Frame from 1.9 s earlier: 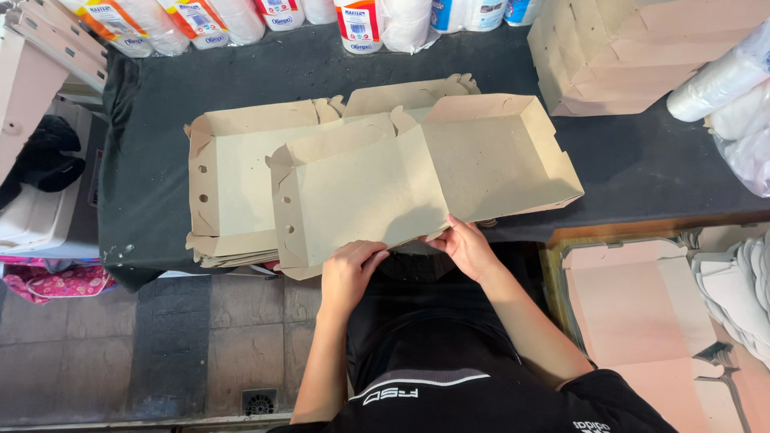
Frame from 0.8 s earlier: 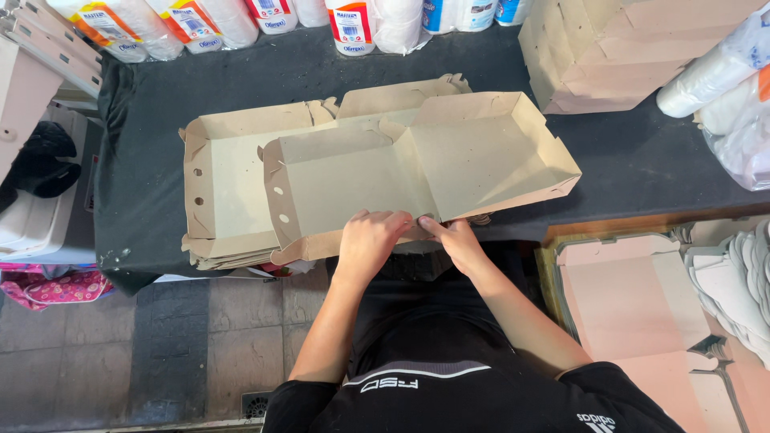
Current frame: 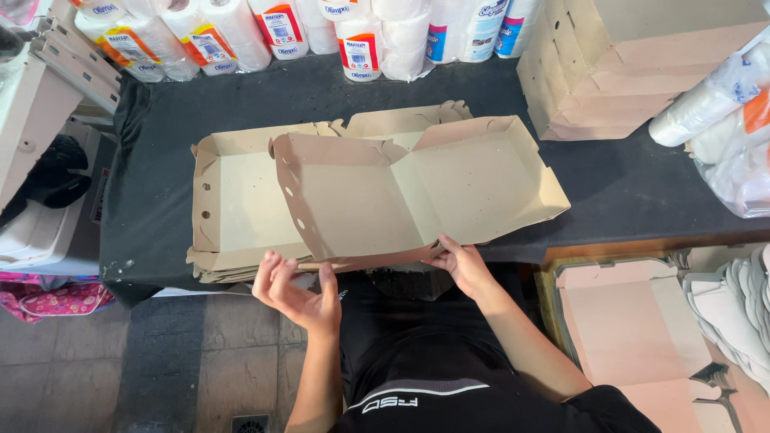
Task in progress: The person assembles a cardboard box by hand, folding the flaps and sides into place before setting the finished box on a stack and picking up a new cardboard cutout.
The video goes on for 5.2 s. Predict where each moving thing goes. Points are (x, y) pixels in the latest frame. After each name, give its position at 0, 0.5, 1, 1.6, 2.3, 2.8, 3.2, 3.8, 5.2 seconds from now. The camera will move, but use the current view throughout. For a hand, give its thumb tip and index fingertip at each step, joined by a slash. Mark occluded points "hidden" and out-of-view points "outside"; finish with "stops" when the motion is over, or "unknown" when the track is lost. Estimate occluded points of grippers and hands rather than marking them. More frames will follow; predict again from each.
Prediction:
brown cardboard pizza box: (415, 192) (426, 195) (448, 192) (464, 178) (475, 179) (472, 180) (459, 186) (445, 203) (446, 209)
left hand: (326, 263)/(294, 262) (378, 277)/(372, 214) (448, 262)/(437, 213) (477, 254)/(447, 189) (473, 259)/(444, 208) (470, 260)/(442, 211) (458, 273)/(427, 228) (442, 297)/(419, 255) (417, 296)/(397, 253)
right hand: (441, 239)/(437, 232) (453, 236)/(449, 242) (474, 258)/(473, 278) (470, 260)/(472, 229) (483, 239)/(476, 221) (479, 240)/(472, 223) (491, 194)/(476, 174) (394, 135)/(392, 94) (411, 134)/(408, 126)

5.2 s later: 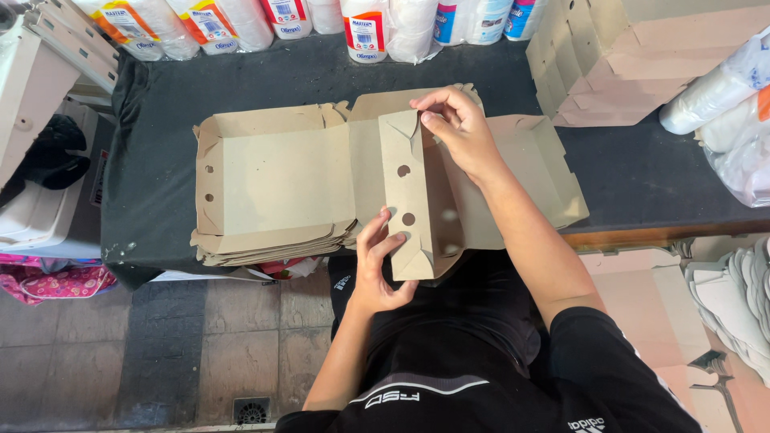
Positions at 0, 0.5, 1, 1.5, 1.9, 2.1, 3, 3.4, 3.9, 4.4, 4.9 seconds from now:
left hand: (423, 280)/(403, 237) (376, 262)/(356, 235) (353, 247)/(337, 241) (344, 260)/(333, 249) (346, 254)/(335, 249) (347, 249)/(336, 244) (344, 246)/(334, 241) (345, 245)/(335, 240) (346, 247)/(336, 242) (348, 244)/(338, 238) (361, 239)/(348, 230)
right hand: (420, 114)/(417, 106) (422, 121)/(419, 108) (429, 152)/(431, 134) (434, 141)/(438, 133) (436, 143)/(436, 140) (444, 146)/(436, 147) (428, 155)/(429, 150) (426, 159)/(423, 152) (426, 157)/(431, 146) (453, 150)/(441, 153) (443, 149)/(439, 150)

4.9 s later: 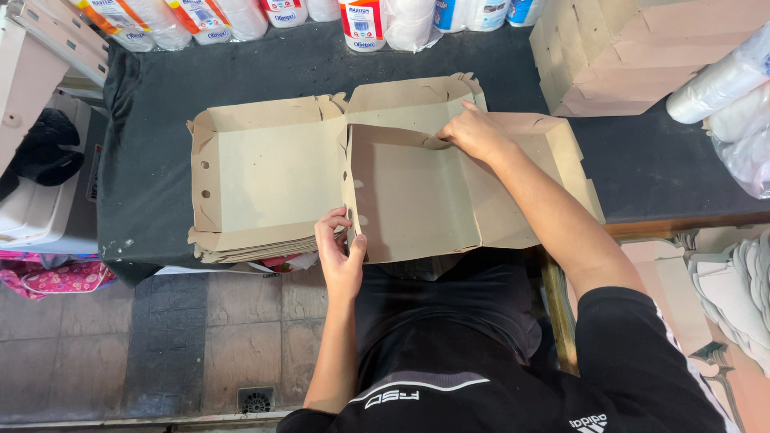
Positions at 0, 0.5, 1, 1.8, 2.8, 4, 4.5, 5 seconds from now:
brown cardboard pizza box: (467, 189) (463, 188) (462, 190) (468, 181) (513, 159) (425, 183) (431, 177) (523, 141)
left hand: (363, 236)/(350, 227) (362, 238)/(347, 229) (353, 236)/(341, 229) (358, 229)/(353, 214) (506, 243)/(505, 199) (376, 226)/(355, 216) (389, 252)/(358, 212) (483, 250)/(449, 195)
right hand: (447, 140)/(442, 141) (438, 140)/(437, 139) (481, 126)/(477, 119) (608, 168)/(602, 172) (549, 216)/(547, 168) (452, 260)/(447, 245) (451, 257)/(455, 252) (515, 230)/(528, 213)

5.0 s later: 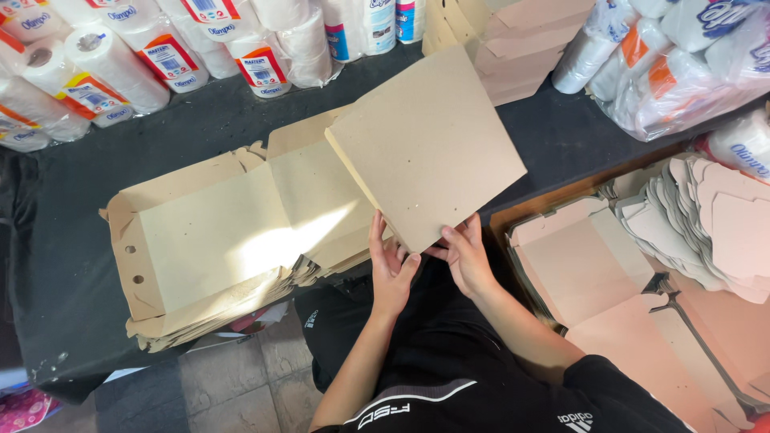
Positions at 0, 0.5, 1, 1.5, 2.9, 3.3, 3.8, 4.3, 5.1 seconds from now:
brown cardboard pizza box: (427, 147) (547, 43) (537, 11) hidden hidden hidden hidden hidden hidden
left hand: (421, 256)/(376, 213) (426, 268)/(405, 229) (415, 270)/(406, 242) (403, 268)/(395, 247) (362, 246)/(358, 237) (360, 242)/(356, 235) (342, 224)/(341, 224) (345, 231)/(347, 231) (352, 224)/(353, 224)
right hand: (445, 229)/(454, 209) (538, 103)/(546, 108) outside/(566, 18) outside (423, 183)/(417, 172) (432, 192)/(427, 184) (427, 192)/(426, 173) (428, 176)/(418, 157) (405, 192)/(416, 163)

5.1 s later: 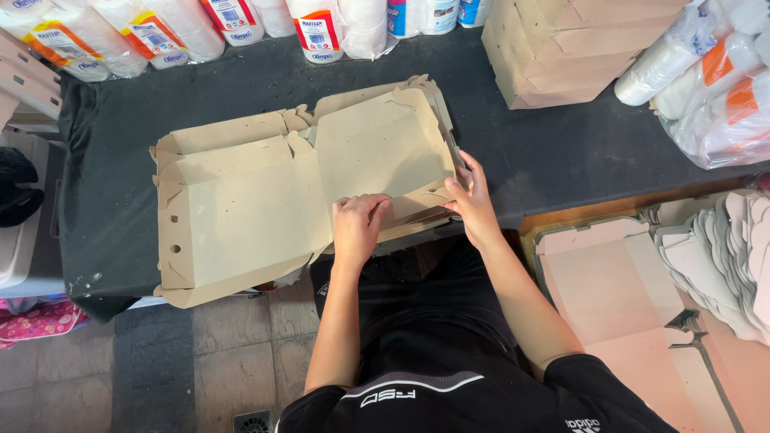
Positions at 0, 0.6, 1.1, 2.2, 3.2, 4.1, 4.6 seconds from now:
brown cardboard pizza box: (322, 192) (322, 202) (322, 219) (323, 220) (325, 221) (330, 223) (333, 216)
left hand: (388, 202)/(389, 202) (390, 227)/(392, 225) (390, 261)/(393, 260) (390, 266)/(392, 265) (391, 269)/(395, 267) stops
right hand: (447, 179)/(462, 151) (454, 165)/(453, 147) (430, 151)/(437, 129) (435, 136)/(433, 135) (437, 137)/(431, 140) (427, 155)/(425, 152) (437, 137)/(435, 143)

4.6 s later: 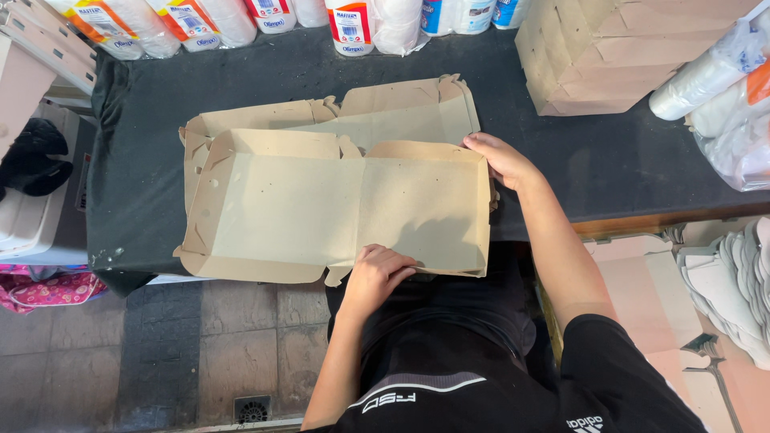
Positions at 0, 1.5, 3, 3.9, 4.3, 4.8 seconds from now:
brown cardboard pizza box: (357, 209) (416, 174) (416, 164) (421, 161) (420, 153) (402, 162)
left hand: (413, 270)/(415, 265) (453, 243)/(458, 221) (393, 218)/(396, 214) (403, 219)/(401, 219) (395, 208)/(402, 203) (363, 221)/(340, 199)
right hand: (465, 138)/(462, 143) (444, 219)/(453, 194) (422, 200)/(433, 185) (433, 200)/(445, 193) (447, 193)/(449, 184) (424, 205)/(406, 209)

